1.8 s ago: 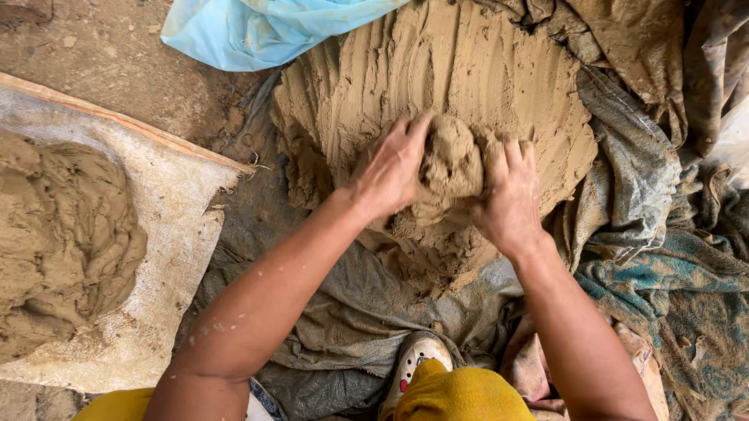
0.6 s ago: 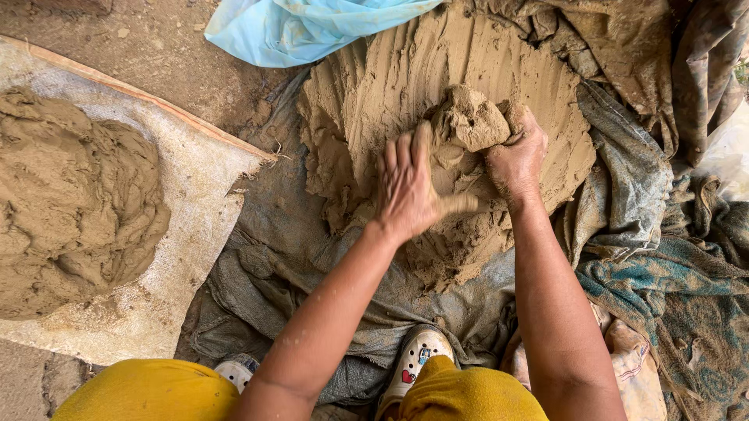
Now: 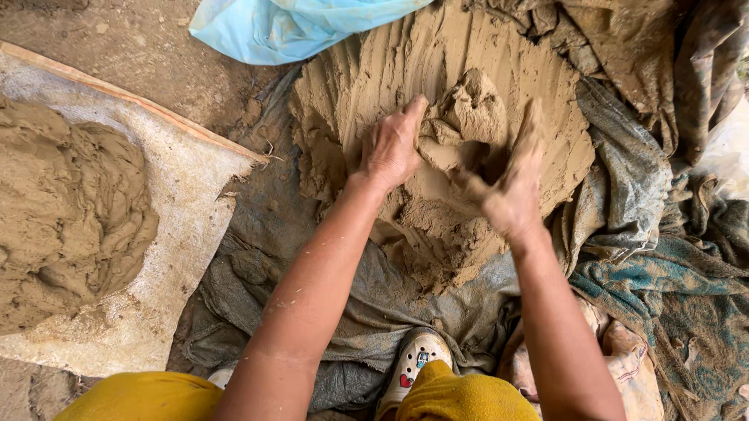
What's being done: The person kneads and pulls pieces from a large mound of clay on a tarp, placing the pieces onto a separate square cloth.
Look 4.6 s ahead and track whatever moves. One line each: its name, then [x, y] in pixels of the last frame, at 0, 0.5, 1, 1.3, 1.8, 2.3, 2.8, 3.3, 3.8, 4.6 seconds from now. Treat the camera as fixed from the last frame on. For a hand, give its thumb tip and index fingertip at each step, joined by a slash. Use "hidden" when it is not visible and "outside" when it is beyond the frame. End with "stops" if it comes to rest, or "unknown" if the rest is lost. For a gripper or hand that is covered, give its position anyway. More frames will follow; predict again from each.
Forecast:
left hand: [406, 143]/[419, 106] [412, 162]/[409, 101] [404, 159]/[413, 132] [393, 135]/[414, 113] [390, 147]/[407, 111] [397, 149]/[415, 116] [395, 148]/[409, 114] [397, 148]/[414, 116] [397, 155]/[412, 120] [401, 146]/[415, 118]
right hand: [458, 168]/[532, 110] [481, 166]/[523, 133] [506, 152]/[512, 140] [465, 208]/[531, 164] [518, 154]/[522, 152] [520, 228]/[613, 180] [502, 98]/[494, 64] [446, 141]/[482, 106] [510, 131]/[522, 125] [500, 148]/[534, 122]

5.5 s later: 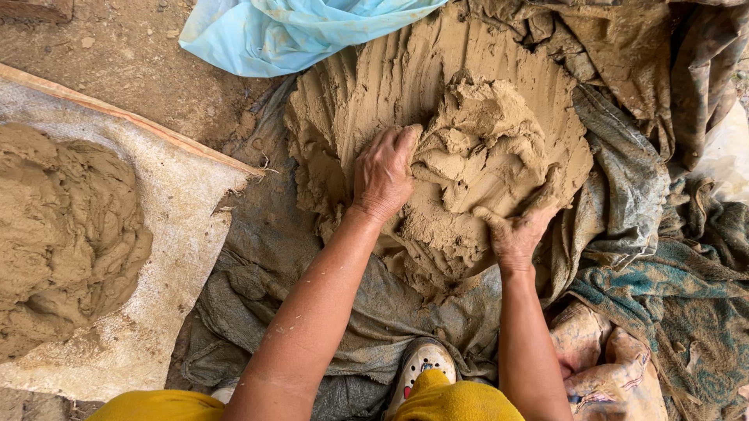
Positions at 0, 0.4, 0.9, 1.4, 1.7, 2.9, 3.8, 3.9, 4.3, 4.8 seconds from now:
lump of brown clay: [477, 145] [485, 145] [482, 147] [482, 148] [483, 147] [482, 145] [453, 195] [461, 256] [625, 229] [481, 194]
left hand: [398, 157]/[412, 126] [397, 160]/[414, 127] [398, 160]/[417, 126] [396, 158]/[410, 125] [396, 161]/[412, 124] [398, 155]/[416, 122] [403, 197]/[410, 165] [411, 237]/[413, 220] [650, 187]/[682, 179] [464, 206]/[440, 121]
right hand: [474, 218]/[556, 172] [525, 174]/[537, 167] [569, 226]/[599, 214] [534, 226]/[514, 205] [530, 226]/[513, 207] outside [430, 240]/[487, 180] [429, 291]/[490, 255] [555, 245]/[595, 198] [524, 229]/[554, 182]

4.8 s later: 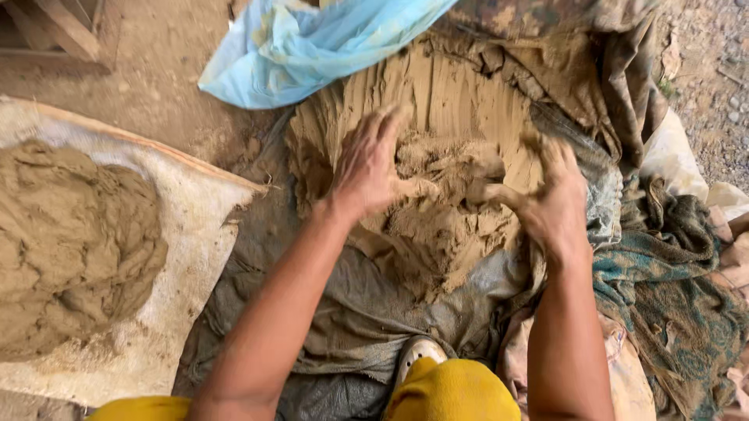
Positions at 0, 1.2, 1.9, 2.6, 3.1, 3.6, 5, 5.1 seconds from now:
lump of brown clay: [447, 181] [447, 173] [455, 165] [459, 149] [455, 174] [463, 159] [456, 152] [458, 150]
left hand: [432, 189]/[407, 123] [428, 204]/[420, 132] [429, 181]/[422, 113] [418, 140]/[432, 105] [437, 196]/[441, 141] [453, 196]/[435, 121] [426, 211]/[427, 150] [406, 162]/[419, 125]
right hand: [487, 209]/[508, 168] [446, 210]/[487, 164] [462, 210]/[498, 164] [462, 160]/[487, 129] [449, 205]/[485, 147] [470, 148]/[484, 132] [513, 148]/[515, 132] [492, 153]/[503, 136]

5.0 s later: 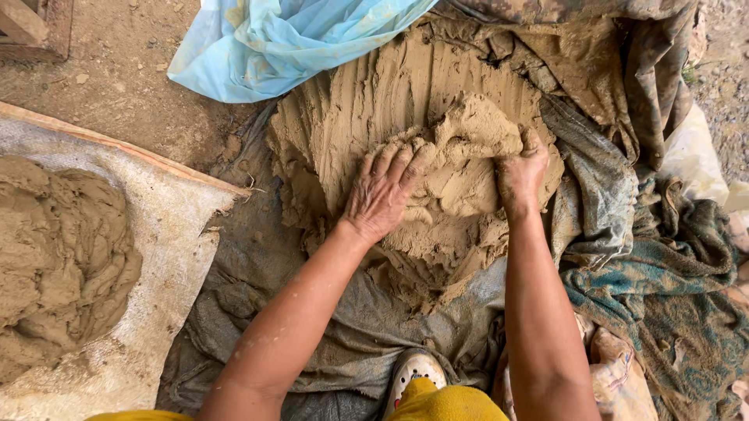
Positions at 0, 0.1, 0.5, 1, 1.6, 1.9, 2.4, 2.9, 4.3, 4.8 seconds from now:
lump of brown clay: [462, 152] [464, 150] [462, 147] [466, 147] [464, 145] [461, 143] [463, 143] [464, 141] [469, 147] [469, 138]
left hand: [427, 220]/[430, 154] [406, 164]/[421, 124] [416, 117]/[421, 103] [423, 223]/[419, 149] [384, 128]/[407, 93] [386, 128]/[405, 94] [390, 133]/[406, 94] [385, 135]/[404, 97] [389, 134]/[399, 96] [382, 134]/[399, 93]
right hand: [525, 145]/[529, 127] [503, 151]/[516, 133] [449, 212]/[516, 170] [512, 152]/[526, 131] [455, 218]/[530, 191] [381, 223]/[399, 186] [398, 209]/[423, 172] [446, 214]/[438, 186] [531, 210]/[580, 202] [505, 166]/[541, 148]

